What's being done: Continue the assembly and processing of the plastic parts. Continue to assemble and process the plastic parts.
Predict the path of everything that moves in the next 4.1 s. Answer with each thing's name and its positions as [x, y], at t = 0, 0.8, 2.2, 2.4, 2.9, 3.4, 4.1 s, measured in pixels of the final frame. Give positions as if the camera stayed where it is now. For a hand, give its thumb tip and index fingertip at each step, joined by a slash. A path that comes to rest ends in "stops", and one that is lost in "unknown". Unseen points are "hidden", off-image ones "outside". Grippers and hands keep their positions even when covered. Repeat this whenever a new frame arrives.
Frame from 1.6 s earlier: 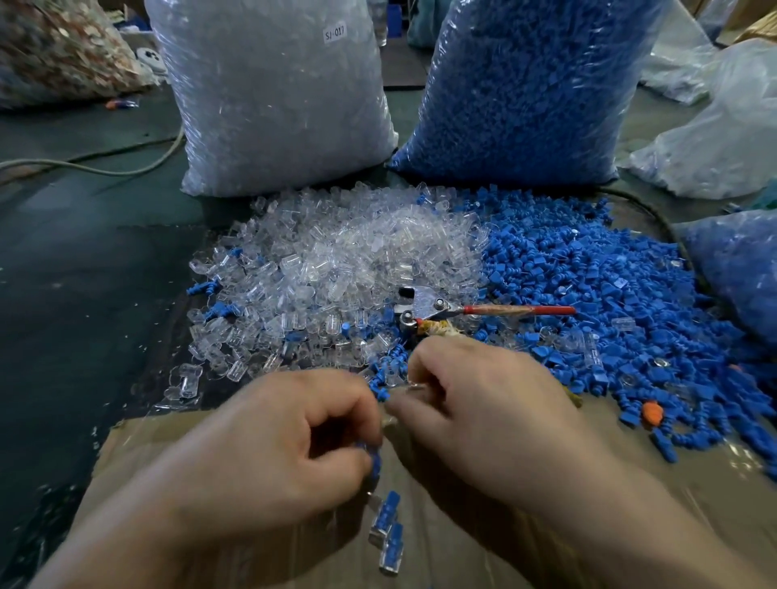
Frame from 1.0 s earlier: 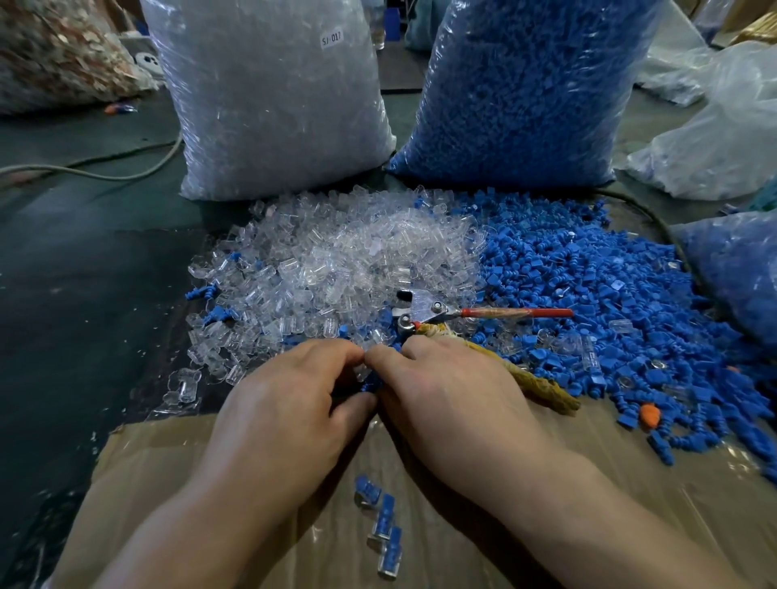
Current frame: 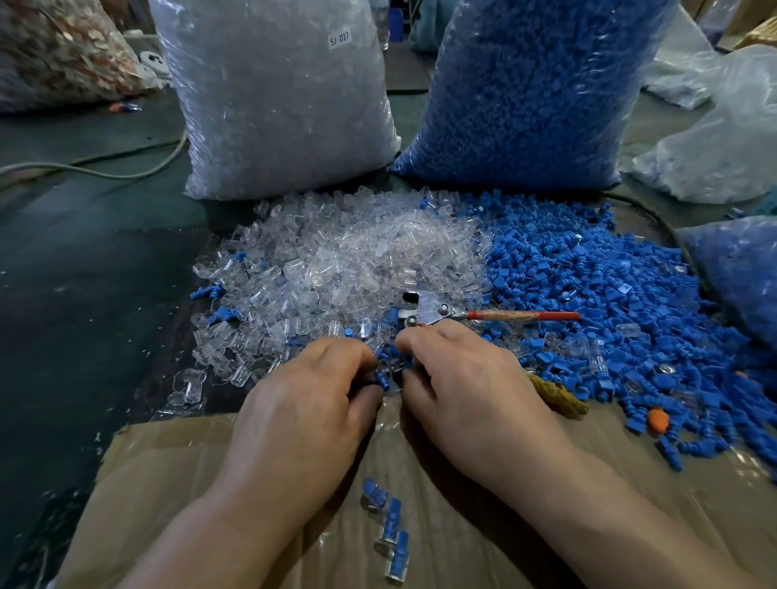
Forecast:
pliers with red and yellow handles: [454, 316] [454, 316] [454, 316] [454, 316] [454, 316] [454, 316] [452, 298]
blue and clear assembled piece: hidden hidden hidden hidden [384, 353] [385, 370] [352, 342]
left hand: [384, 389]/[380, 362] [395, 386]/[393, 363] [348, 356]/[326, 352] [377, 364]/[345, 371] [384, 365]/[384, 351] [387, 380]/[378, 368] [346, 355]/[347, 341]
right hand: [396, 363]/[389, 349] [401, 364]/[393, 365] [419, 334]/[414, 328] [399, 350]/[398, 341] [397, 356]/[393, 355] [399, 374]/[388, 346] [461, 333]/[464, 295]

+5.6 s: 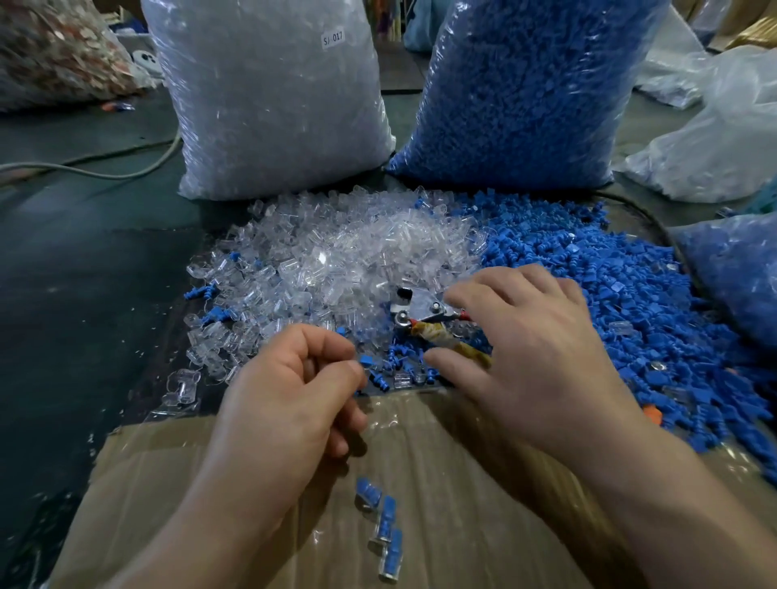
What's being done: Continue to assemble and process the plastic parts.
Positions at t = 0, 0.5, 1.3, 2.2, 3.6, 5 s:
pliers with red and yellow handles: [444, 318] [428, 305] stops
blue and clear assembled piece: [364, 362] [383, 364] [355, 467] stops
left hand: [355, 361]/[360, 352] [374, 353]/[380, 381] [372, 412]/[354, 412] [367, 388]/[365, 357] [379, 366]/[371, 348] [331, 350]/[337, 345]
right hand: [424, 347]/[440, 307] [395, 360]/[411, 376] [358, 397]/[378, 372] [377, 377]/[379, 366] [376, 379]/[375, 344] [409, 381]/[413, 376]

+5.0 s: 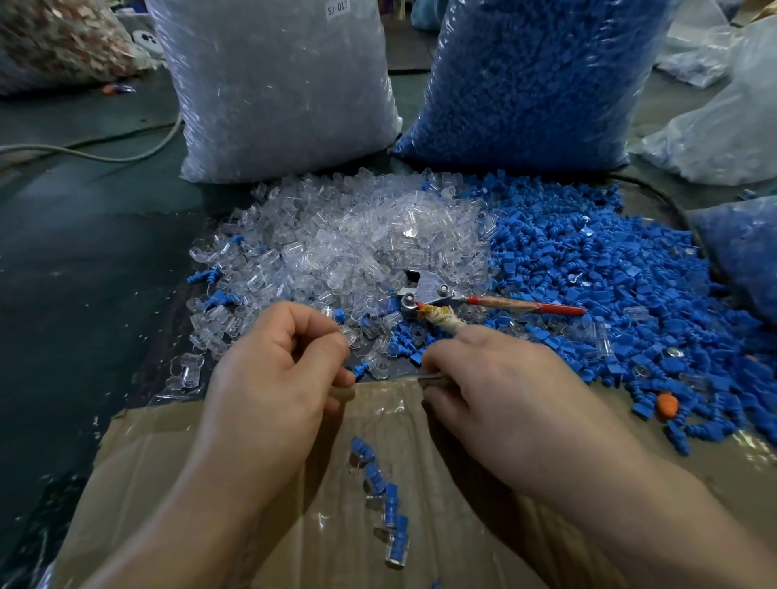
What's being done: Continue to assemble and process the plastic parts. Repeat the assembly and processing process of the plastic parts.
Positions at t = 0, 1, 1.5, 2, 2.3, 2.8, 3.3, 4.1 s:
blue and clear assembled piece: hidden hidden hidden [390, 349] [415, 339] [390, 349] [383, 347] [371, 344]
left hand: [337, 335]/[343, 330] [361, 339]/[360, 328] [357, 346]/[367, 336] [382, 356]/[385, 348] [374, 353]/[388, 354] [382, 352]/[387, 354] [379, 359]/[398, 361] [376, 354]/[375, 341]
right hand: [418, 367]/[421, 362] [448, 355]/[413, 357] [449, 366]/[430, 372] [409, 359]/[378, 335] [413, 352]/[391, 326] [396, 360]/[392, 355] [394, 361]/[380, 349] [434, 340]/[447, 277]

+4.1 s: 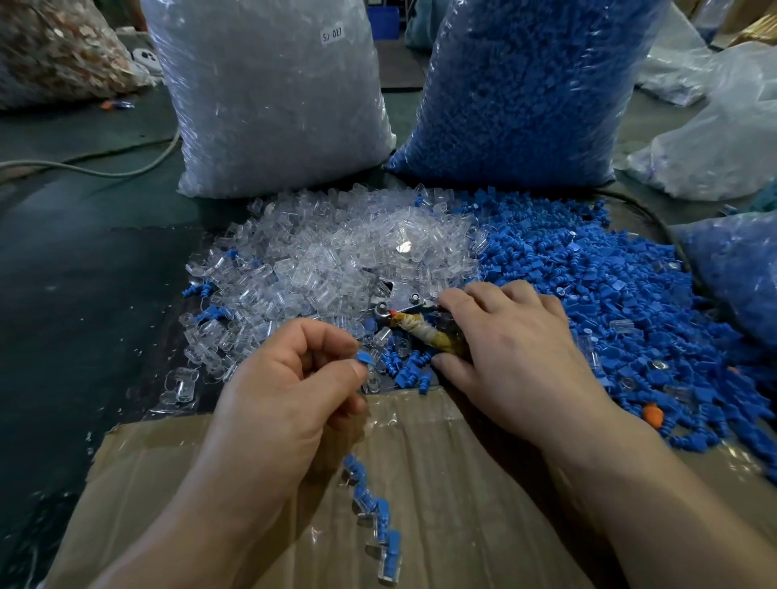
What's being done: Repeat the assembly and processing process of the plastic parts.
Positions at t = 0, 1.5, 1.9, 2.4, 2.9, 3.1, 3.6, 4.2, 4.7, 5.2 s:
pliers with red and yellow handles: [430, 319] [430, 351] [445, 323] [451, 320] stops
blue and clear assembled piece: [363, 358] [350, 336] [363, 366] [365, 383] [368, 403] [375, 456] [399, 475] stops
left hand: [366, 369]/[366, 356] [349, 351]/[346, 332] [355, 364]/[362, 349] [360, 354]/[373, 363] [365, 407]/[372, 386] [374, 456]/[377, 437] [356, 395]/[353, 362] [363, 386]/[367, 360] [343, 360]/[348, 319] [358, 368]/[364, 347]
right hand: [424, 353]/[437, 292] [438, 389]/[424, 338] [436, 356]/[448, 298] [394, 357]/[403, 370] [397, 395]/[429, 423] [385, 412]/[423, 408] [349, 383]/[365, 363] [366, 388]/[371, 378] [404, 360]/[425, 338] [413, 369]/[413, 370]

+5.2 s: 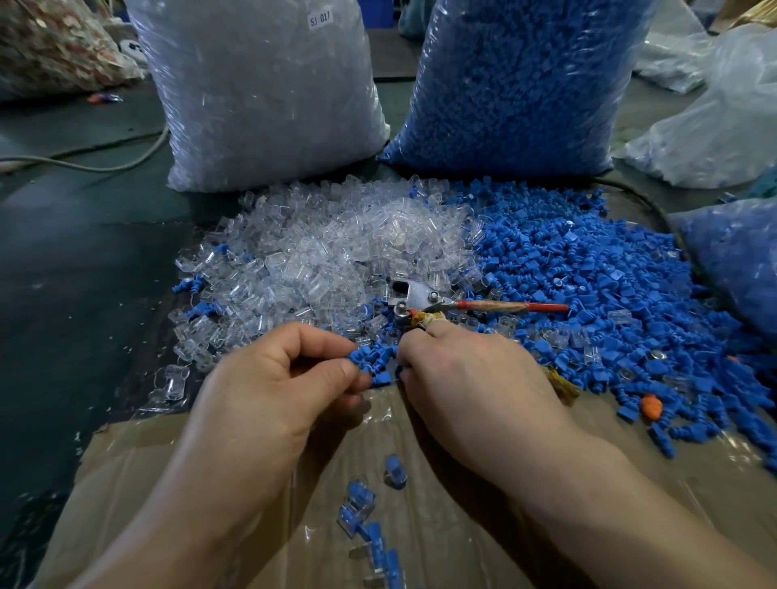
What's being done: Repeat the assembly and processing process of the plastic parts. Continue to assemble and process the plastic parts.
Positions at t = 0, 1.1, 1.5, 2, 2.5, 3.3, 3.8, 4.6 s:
pliers with red and yellow handles: [447, 308] [447, 308] [447, 308] [447, 308] [447, 308] [444, 315] [430, 293] [417, 343]
blue and clear assembled piece: hidden hidden [406, 331] [384, 344] [365, 356] [356, 356] [340, 336] [335, 322]
left hand: [352, 364]/[357, 341] [330, 367]/[341, 357] [326, 354]/[340, 341] [346, 352]/[344, 330] [361, 359]/[368, 344] [356, 365]/[361, 355] [347, 351]/[345, 332] [323, 346]/[328, 324]
right hand: [409, 363]/[408, 364] [403, 358]/[386, 338] [400, 341]/[398, 331] [389, 342]/[370, 328] [376, 361]/[358, 357] [440, 353]/[458, 285] [435, 332]/[439, 294] [424, 381]/[412, 341]

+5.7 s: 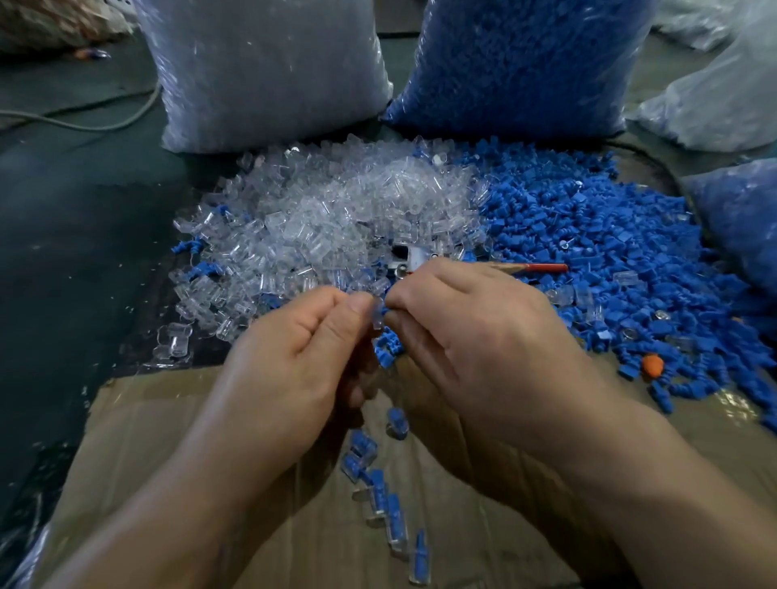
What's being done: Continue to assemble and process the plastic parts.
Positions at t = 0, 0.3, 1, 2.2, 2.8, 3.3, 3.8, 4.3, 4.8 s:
blue and clear assembled piece: [379, 313] [394, 339] [387, 439] stops
left hand: [372, 307]/[379, 335] [381, 342]/[394, 337] [385, 361]/[370, 338] [379, 363]/[385, 329] [354, 351]/[361, 329] [370, 338]/[384, 318] [340, 326]/[349, 288] [368, 329]/[368, 292] [385, 328]/[376, 299]
right hand: [392, 303]/[405, 320] [402, 345]/[424, 383] [385, 360]/[435, 358] [390, 351]/[397, 353] [423, 325]/[420, 321] [379, 343]/[394, 324] [358, 344]/[378, 337] [386, 320]/[376, 314] [380, 324]/[376, 327]

